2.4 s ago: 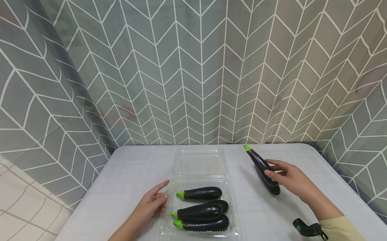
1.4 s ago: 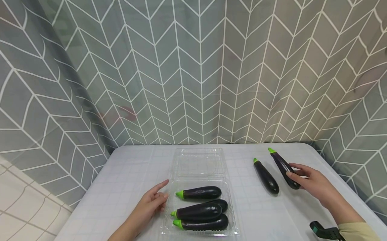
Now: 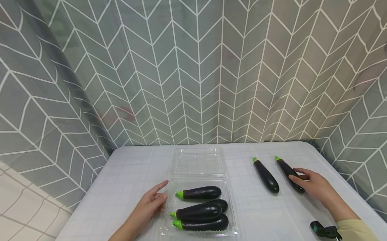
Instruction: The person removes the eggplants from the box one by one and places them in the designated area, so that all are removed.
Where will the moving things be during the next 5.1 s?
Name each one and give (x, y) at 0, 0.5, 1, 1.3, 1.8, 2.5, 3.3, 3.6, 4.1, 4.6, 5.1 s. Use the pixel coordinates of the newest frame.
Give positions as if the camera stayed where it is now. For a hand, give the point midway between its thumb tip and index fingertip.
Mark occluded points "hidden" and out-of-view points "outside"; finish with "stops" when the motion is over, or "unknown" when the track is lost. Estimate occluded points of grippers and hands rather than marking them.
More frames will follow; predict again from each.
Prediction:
right hand: (295, 173) (295, 173) (295, 173) (295, 173) (295, 173) (297, 170) (280, 164) (267, 165) (243, 173) (218, 188) (203, 202)

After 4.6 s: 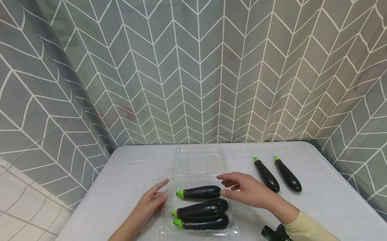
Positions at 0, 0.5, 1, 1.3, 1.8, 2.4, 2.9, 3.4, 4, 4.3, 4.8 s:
dark purple eggplant with green stem: (198, 211) (198, 211) (198, 210) (197, 210) (202, 198) (229, 180) (251, 168) (277, 163) (298, 163) (302, 164) (306, 168)
right hand: (218, 188) (203, 201) (199, 211) (199, 214) (206, 201) (234, 184) (256, 173) (282, 166) (303, 167) (308, 168) (313, 171)

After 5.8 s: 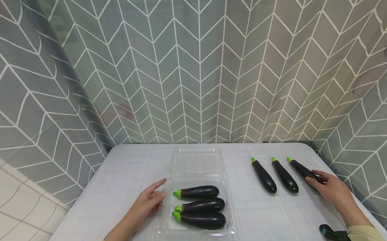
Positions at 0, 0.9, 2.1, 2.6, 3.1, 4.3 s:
right hand: (313, 175) (312, 176) (313, 175) (306, 169) (281, 165) (223, 182)

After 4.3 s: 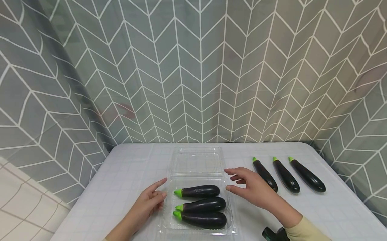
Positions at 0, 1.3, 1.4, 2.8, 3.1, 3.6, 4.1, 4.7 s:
dark purple eggplant with green stem: (198, 191) (196, 195) (195, 195) (195, 184) (197, 180) (203, 176) (210, 175) (223, 175)
right hand: (225, 181) (198, 195) (198, 196) (195, 186) (197, 184) (204, 179) (211, 177) (224, 177)

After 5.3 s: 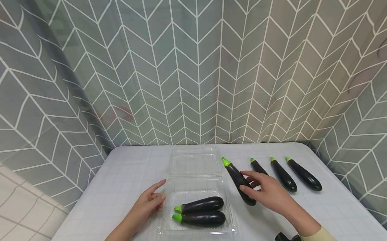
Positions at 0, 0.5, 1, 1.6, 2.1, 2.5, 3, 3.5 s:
dark purple eggplant with green stem: (239, 180) (252, 187) (267, 196) (280, 212) (285, 221) (287, 225) stops
right hand: (240, 181) (252, 188) (267, 196) (281, 212) (287, 225) (290, 231) stops

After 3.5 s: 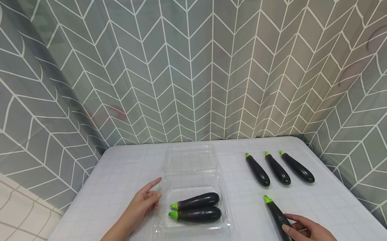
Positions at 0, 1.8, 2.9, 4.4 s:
right hand: (284, 224) (291, 219) (280, 187) (196, 192)

